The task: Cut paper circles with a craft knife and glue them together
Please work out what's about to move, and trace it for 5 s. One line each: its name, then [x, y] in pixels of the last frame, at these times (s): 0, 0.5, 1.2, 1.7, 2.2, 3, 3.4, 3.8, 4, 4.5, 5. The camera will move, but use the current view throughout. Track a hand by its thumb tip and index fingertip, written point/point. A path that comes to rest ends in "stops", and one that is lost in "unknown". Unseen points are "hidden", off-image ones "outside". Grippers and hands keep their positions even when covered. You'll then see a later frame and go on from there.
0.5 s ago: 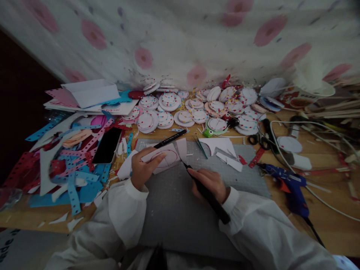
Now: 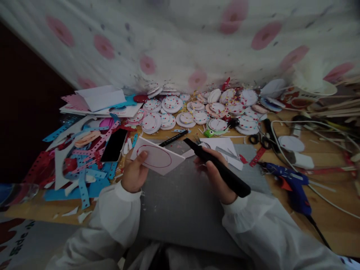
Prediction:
black craft knife: [217, 167] [211, 170] [215, 168] [216, 187] [208, 192] [194, 190] [193, 190] [192, 191] [190, 192] [192, 188] [185, 185]
white paper piece with red circle: [157, 157] [169, 174] [170, 157] [165, 166] [163, 163] [161, 162] [161, 162] [160, 161] [160, 161] [159, 162] [160, 164]
left hand: [147, 151]/[146, 146] [164, 166]/[163, 161] [169, 162]/[168, 158] [167, 164]/[167, 168] [169, 161]/[166, 163] [167, 158]/[163, 160] [167, 159]/[164, 161] [168, 158]/[166, 161] [167, 158]/[164, 160] stops
right hand: [207, 164]/[203, 149] [193, 170]/[195, 154] [199, 164]/[200, 150] [202, 179]/[201, 163] [195, 182]/[189, 169] [182, 180]/[180, 170] [183, 181]/[179, 168] [182, 182]/[176, 170] [180, 183]/[173, 177] [186, 182]/[181, 169] [183, 186]/[181, 179]

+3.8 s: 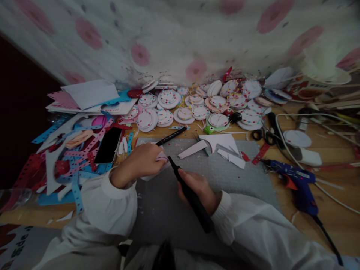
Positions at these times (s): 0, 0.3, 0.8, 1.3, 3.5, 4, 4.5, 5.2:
black craft knife: [191, 195] [189, 195] [191, 190] [184, 186] [181, 178] [194, 165] [198, 164] [200, 157]
white paper piece with red circle: [157, 162] [157, 162] [155, 163] [156, 166] hidden [153, 169] [158, 171] [168, 184]
right hand: [181, 184]/[173, 173] [178, 186]/[171, 179] [185, 183]/[180, 170] [182, 188]/[179, 180] [179, 182]/[180, 182] [181, 160]/[186, 160] [187, 156]/[191, 154] [191, 154]/[192, 147]

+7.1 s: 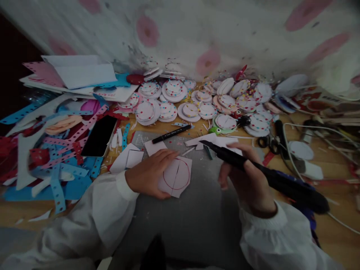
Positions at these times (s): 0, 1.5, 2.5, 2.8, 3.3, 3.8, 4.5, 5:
black craft knife: [262, 175] [232, 201] [223, 212] [226, 220] [221, 227] [221, 234] [233, 229] [241, 222]
white paper piece with red circle: [176, 174] [177, 179] [177, 180] [177, 181] [177, 180] [177, 179] [184, 180] [186, 180]
left hand: [172, 197]/[184, 155] [181, 205]/[187, 163] [179, 204]/[186, 164] [179, 203]/[185, 166] [179, 205]/[185, 166] [180, 205]/[185, 165] [192, 202]/[186, 164] [197, 201]/[186, 164]
right hand: [243, 160]/[229, 149] [202, 181]/[195, 176] [200, 190]/[194, 184] [201, 195]/[197, 188] [199, 197]/[196, 191] [199, 198]/[197, 192] [206, 197]/[200, 189] [210, 195]/[204, 188]

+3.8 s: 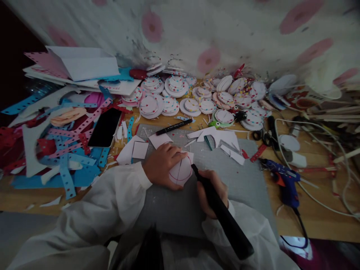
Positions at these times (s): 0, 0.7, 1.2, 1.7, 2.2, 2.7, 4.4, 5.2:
black craft knife: [220, 209] [231, 204] [238, 199] [235, 202] [238, 207] [237, 213] [275, 209] [227, 185]
white paper piece with red circle: [180, 167] [186, 168] [189, 168] [190, 167] [190, 167] [190, 167] [182, 168] [184, 160]
left hand: [183, 190]/[187, 155] [194, 187]/[188, 154] [198, 186]/[188, 154] [201, 183]/[187, 153] [201, 183]/[188, 152] [201, 183]/[187, 153] [176, 180]/[193, 156] [190, 174]/[189, 144]
right hand: [201, 182]/[200, 176] [207, 181]/[202, 173] [211, 179]/[205, 173] [210, 181]/[206, 173] [212, 182]/[210, 174] [212, 186]/[211, 179] [233, 172]/[234, 167] [203, 167]/[199, 160]

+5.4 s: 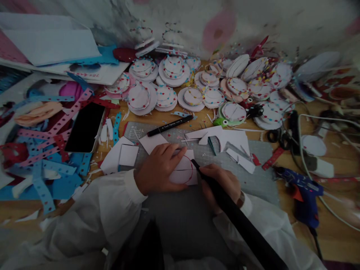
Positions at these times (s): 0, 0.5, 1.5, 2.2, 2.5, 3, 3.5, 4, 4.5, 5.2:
black craft knife: [233, 214] [234, 215] [230, 225] [225, 236] [222, 239] [234, 245] outside [307, 260] [247, 216] [243, 216]
white paper piece with red circle: [181, 169] [181, 169] [182, 169] [182, 168] [182, 169] [184, 170] [185, 175] [181, 176] [180, 173] [180, 173]
left hand: [187, 185]/[187, 149] [187, 184]/[187, 149] [194, 187]/[185, 149] [193, 183]/[185, 148] [194, 183]/[186, 149] [197, 189]/[188, 150] [198, 194]/[188, 154] [178, 196]/[197, 159] [181, 196]/[191, 153] [183, 199]/[190, 153]
right hand: [204, 181]/[198, 175] [202, 182]/[196, 176] [202, 190]/[197, 185] [200, 196]/[197, 189] [200, 197]/[195, 190] [206, 201]/[204, 195] [227, 226]/[227, 220] [243, 201]/[241, 191] [211, 184]/[204, 180] [209, 185]/[204, 181]

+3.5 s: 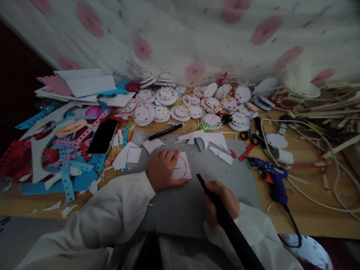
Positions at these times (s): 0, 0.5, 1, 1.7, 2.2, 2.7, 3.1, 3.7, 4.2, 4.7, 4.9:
black craft knife: [227, 223] [249, 198] [217, 183] [214, 182] [213, 181] [212, 183] [215, 183] [211, 185] [212, 189] [211, 198] [212, 197]
left hand: [189, 182]/[180, 152] [172, 183]/[185, 152] [175, 184]/[181, 150] [176, 184]/[181, 150] [176, 184]/[181, 150] [176, 184]/[181, 150] stops
right hand: [207, 196]/[206, 190] [213, 171]/[211, 165] [195, 168]/[189, 165] [194, 168]/[189, 165] [194, 168]/[188, 164] [192, 169]/[185, 167] [193, 169]/[187, 167] [191, 169]/[186, 166] [193, 174]/[188, 168] [192, 178]/[188, 172] [191, 177]/[189, 172]

